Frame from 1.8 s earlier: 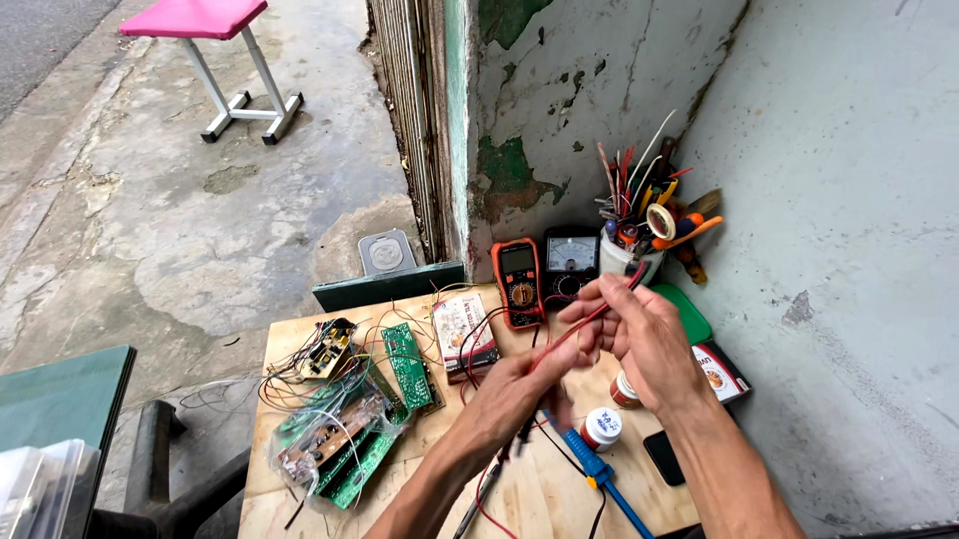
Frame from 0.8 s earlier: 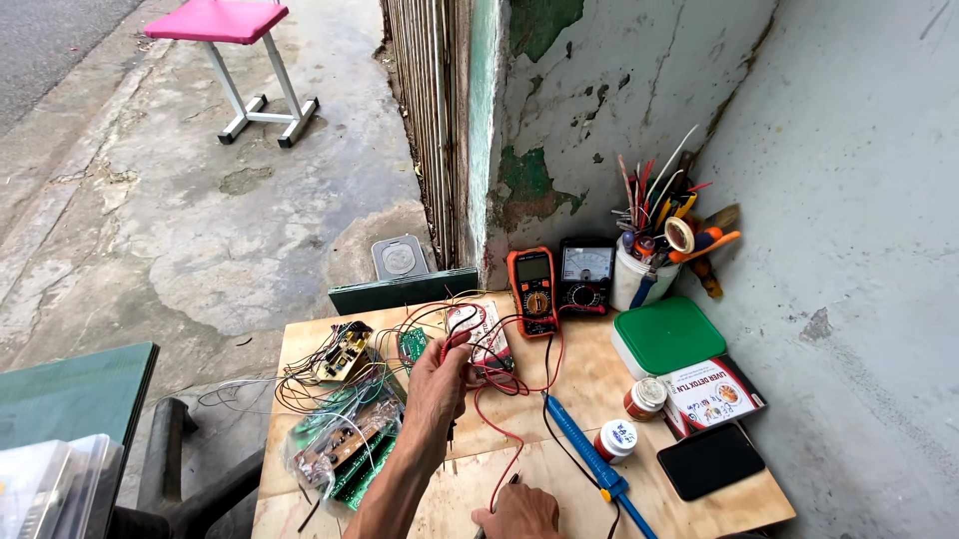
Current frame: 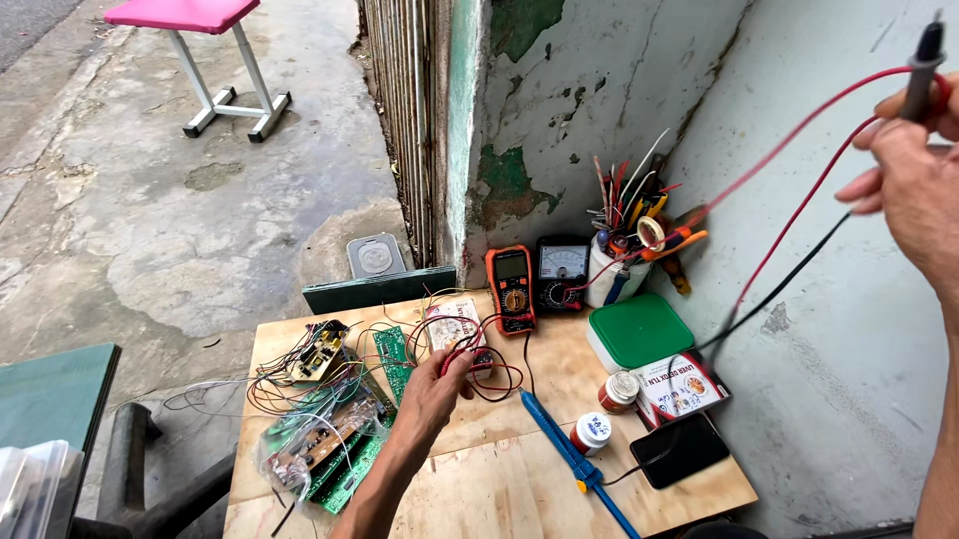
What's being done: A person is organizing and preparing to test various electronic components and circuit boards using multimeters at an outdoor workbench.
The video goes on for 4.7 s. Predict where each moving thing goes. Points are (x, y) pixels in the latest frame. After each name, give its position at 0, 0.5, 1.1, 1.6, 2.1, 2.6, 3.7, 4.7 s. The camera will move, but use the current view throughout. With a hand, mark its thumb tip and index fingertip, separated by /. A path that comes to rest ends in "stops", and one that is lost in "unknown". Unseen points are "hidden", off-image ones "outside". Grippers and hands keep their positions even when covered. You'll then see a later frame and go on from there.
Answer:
red and black multimeter probes with leads: (453, 359) (559, 202) (530, 348) (532, 366) stops
gray and red test probes with long leads: (923, 78) (781, 289) (753, 306) (698, 328) (618, 314) (648, 357) stops
power supply board with colorful wires: (316, 353) (316, 353) (316, 353) (316, 353) (316, 353) (316, 353) (316, 353) (295, 349)
light green circuit board with brown component side: (394, 362) (394, 362) (394, 362) (394, 362) (394, 362) (394, 362) (384, 364) (375, 374)
left hand: (467, 351)/(470, 376) (576, 194)/(590, 209) (550, 349)/(526, 325) (527, 424)/(524, 401) (396, 409)/(387, 441) (355, 482)/(300, 426) (300, 436)/(295, 382) (174, 271)/(197, 269)
right hand: (901, 120)/(889, 113) (753, 294)/(743, 292) (734, 314)/(722, 328) (683, 335)/(700, 318) (612, 324)/(614, 304) (432, 414)/(427, 404) (382, 406)/(392, 396) (393, 404)/(399, 395)

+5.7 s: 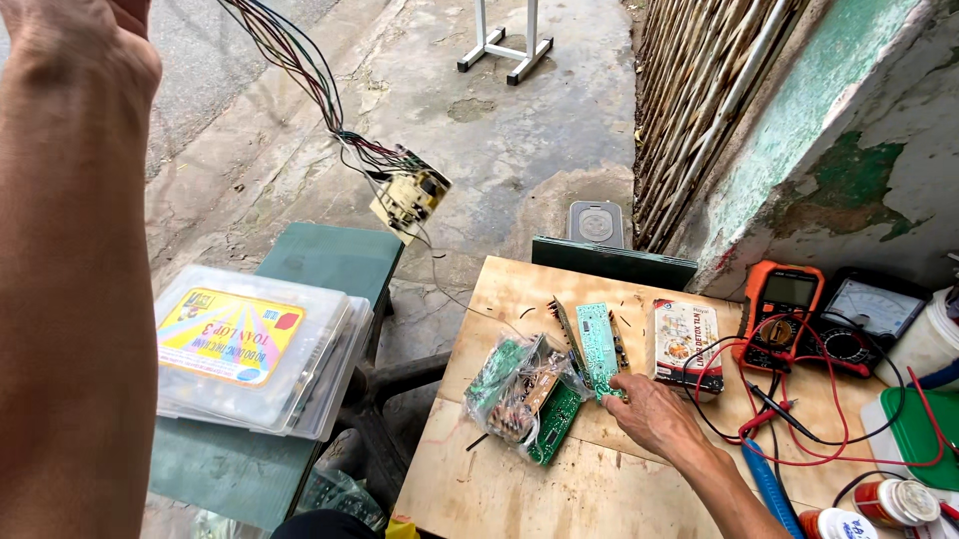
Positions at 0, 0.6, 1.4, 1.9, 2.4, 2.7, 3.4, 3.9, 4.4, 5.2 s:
power supply board with colorful wires: (409, 195) (304, 251) stops
clear plastic bag of circuit boards: (524, 395) (524, 395) (534, 389) (539, 393) (522, 387) (522, 387) (522, 371) (533, 360) stops
clear parts box with torn white label: (261, 370) (261, 370) (261, 370) (261, 370) (261, 370) (261, 370) (261, 370) (261, 370) (261, 370) (231, 394)
long green and brown circuit board: (566, 332) (566, 332) (566, 332) (566, 332) (566, 332) (566, 332) (566, 332) (592, 333) stops
left hand: outside (263, 201)/(264, 230) (543, 386)/(510, 383) (523, 333)/(512, 372) (463, 285)/(475, 287) (443, 268)/(452, 294) (512, 407)/(492, 359) (525, 410)/(515, 361) (224, 354)/(233, 326) (98, 361)/(113, 377)
right hand: (605, 396)/(610, 391) (607, 403)/(612, 400) (614, 425)/(615, 408) (611, 454)/(618, 447) (608, 455)/(616, 453) (607, 458)/(610, 448) (593, 484)/(595, 477) (598, 489)/(600, 476) (379, 389)/(383, 369) (295, 413)/(319, 373)

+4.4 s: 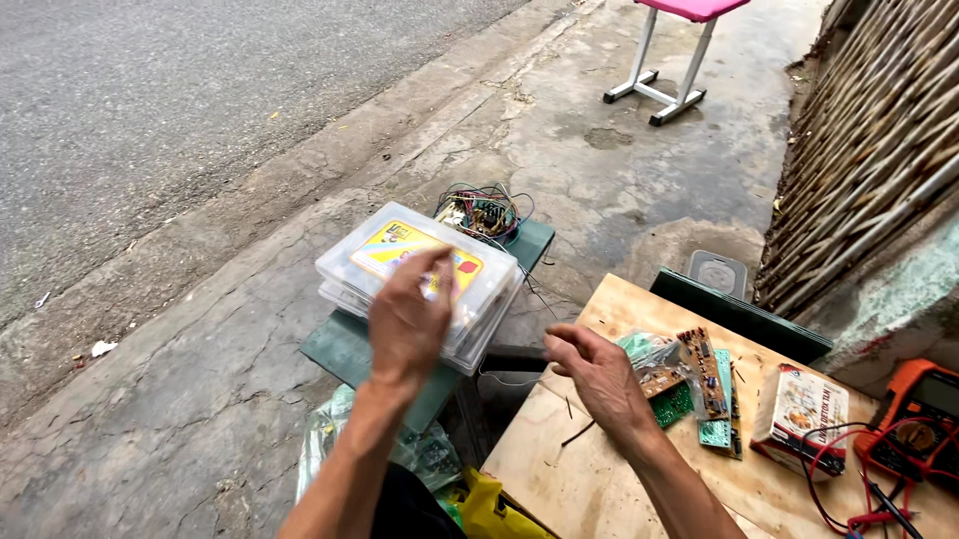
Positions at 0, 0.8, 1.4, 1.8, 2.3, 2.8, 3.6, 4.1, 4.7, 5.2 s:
clear parts box with torn white label: (420, 305) (409, 309) (387, 332) (343, 365) (460, 386) outside (704, 531) (698, 524) stops
left hand: (447, 270)/(453, 252) (337, 250)/(332, 267) (324, 275)/(295, 287) (279, 335)/(235, 341) (398, 408)/(336, 370) (638, 531)/(587, 504) (636, 502)/(607, 491) (631, 496)/(597, 480) (627, 492)/(602, 472) (631, 482)/(611, 457)
right hand: (548, 341)/(544, 328) (474, 337)/(485, 316) (456, 363)/(460, 346) (416, 407)/(420, 381) (584, 449)/(581, 413) outside outside outside outside outside

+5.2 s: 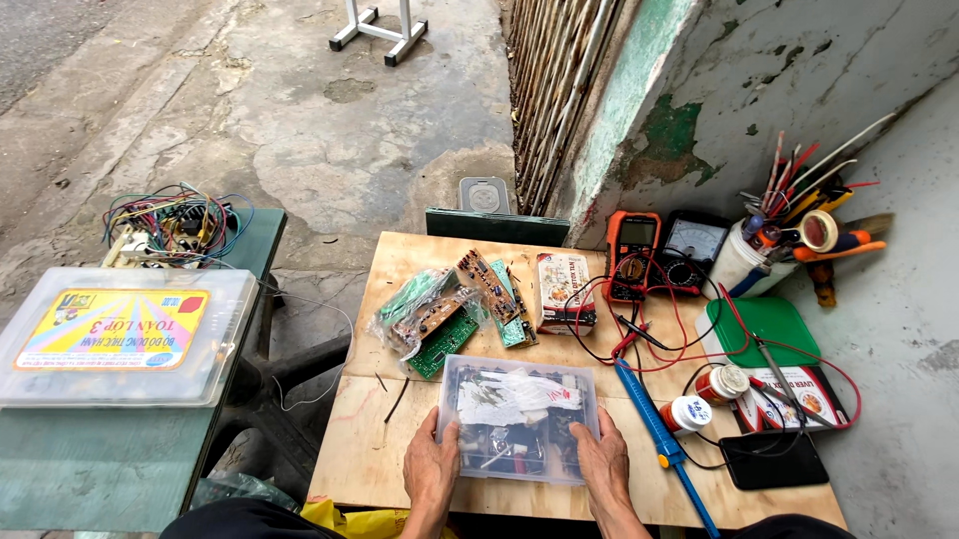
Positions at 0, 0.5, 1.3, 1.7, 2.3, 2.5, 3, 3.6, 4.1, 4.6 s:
clear parts box with torn white label: (517, 419) (519, 418) (522, 416) (522, 419) (552, 413) (546, 424) (544, 420) (550, 421) (545, 400) (543, 397)
left hand: (452, 422)/(434, 407) (450, 413)/(440, 413) (453, 410)/(442, 411) (449, 422)/(445, 408) (475, 410)/(470, 418) (475, 414)/(467, 418) (470, 418)/(462, 415) (478, 427)/(463, 414) (477, 398)/(461, 378) (453, 366)/(448, 355)
right hand: (576, 424)/(598, 405) (578, 429)/(594, 406) (576, 417)/(591, 400) (581, 416)/(593, 402) (608, 413)/(613, 399) (604, 414)/(607, 401) (605, 416)/(620, 406) (610, 418)/(610, 409) (599, 404)/(604, 386) (590, 395)/(616, 360)

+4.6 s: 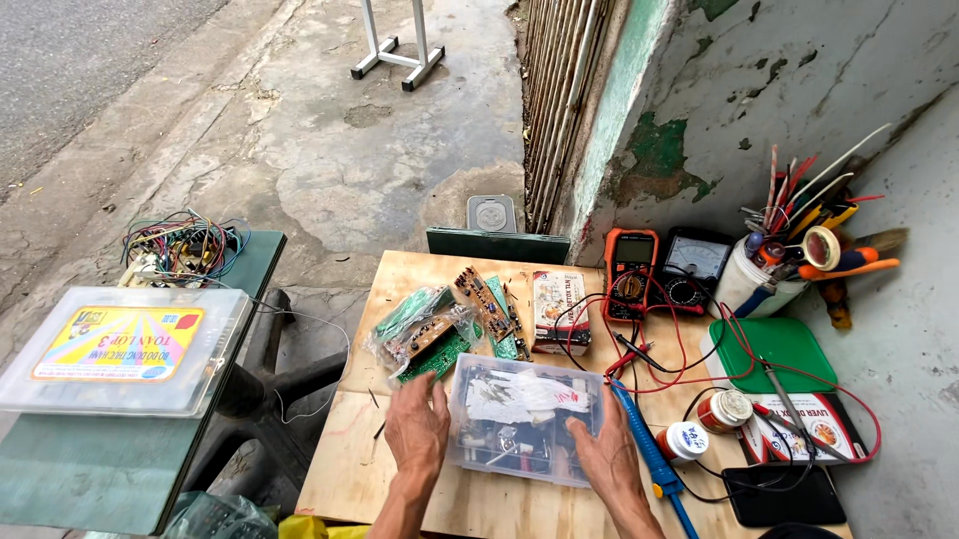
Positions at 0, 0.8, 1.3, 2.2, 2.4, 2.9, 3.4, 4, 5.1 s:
long green and brown circuit board: (484, 305) (484, 305) (485, 302) (487, 304) (484, 305) (486, 300) (547, 346) (553, 358) (530, 373)
left hand: (437, 385)/(434, 374) (424, 361)/(399, 329) (513, 327)/(486, 330) (511, 326)/(489, 332) (515, 327)/(484, 332) (505, 330)/(501, 330) (533, 400)/(552, 378) (541, 410)/(561, 393) (525, 385)/(535, 377)
right hand: (573, 418)/(603, 383) (530, 449)/(539, 412) (532, 452)/(538, 415) (533, 457)/(537, 417) (533, 458)/(536, 419) (533, 410)/(538, 385) (556, 356)/(540, 346) (568, 371)/(553, 360) (547, 385)/(534, 373)

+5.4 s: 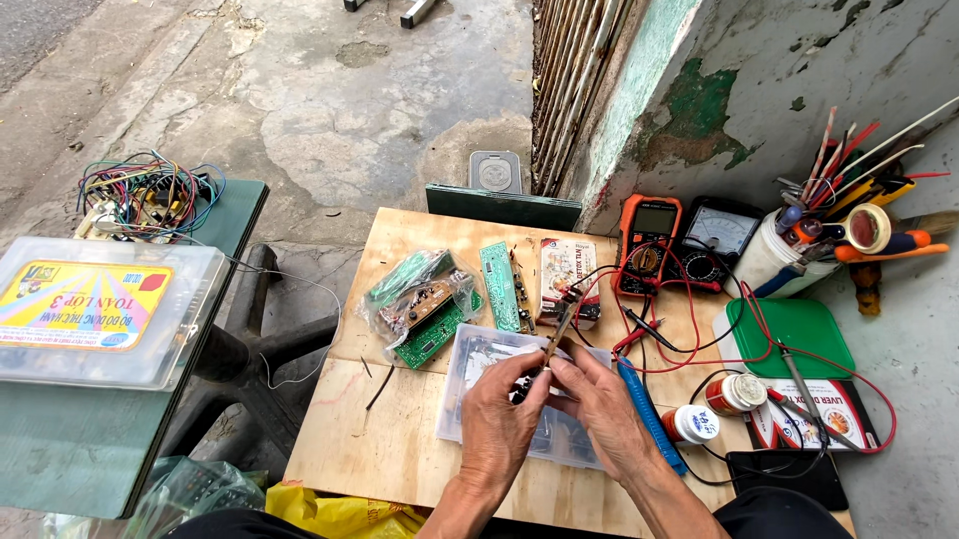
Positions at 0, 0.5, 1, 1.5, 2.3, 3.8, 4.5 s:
clear plastic bag of circuit boards: (418, 304) (418, 304) (418, 304) (418, 304) (418, 304) (420, 254) (417, 252)
long green and brown circuit board: (553, 343) (562, 338) (562, 339) (562, 338) (562, 339) (518, 390) (549, 393)
light green circuit board with brown component side: (501, 287) (501, 287) (501, 287) (501, 287) (501, 287) (501, 287) (486, 267)
left hand: (544, 376)/(544, 354) (562, 386)/(537, 332) (555, 385)/(527, 341) (548, 377)/(536, 361) (547, 378)/(537, 370) (407, 298)/(369, 253) (480, 291)/(481, 272)
right hand: (554, 359)/(537, 333) (567, 353)/(550, 340) (567, 357)/(562, 352) (564, 354)/(555, 348) (563, 356)/(549, 345) (532, 390)/(513, 391) (569, 397)/(572, 403)

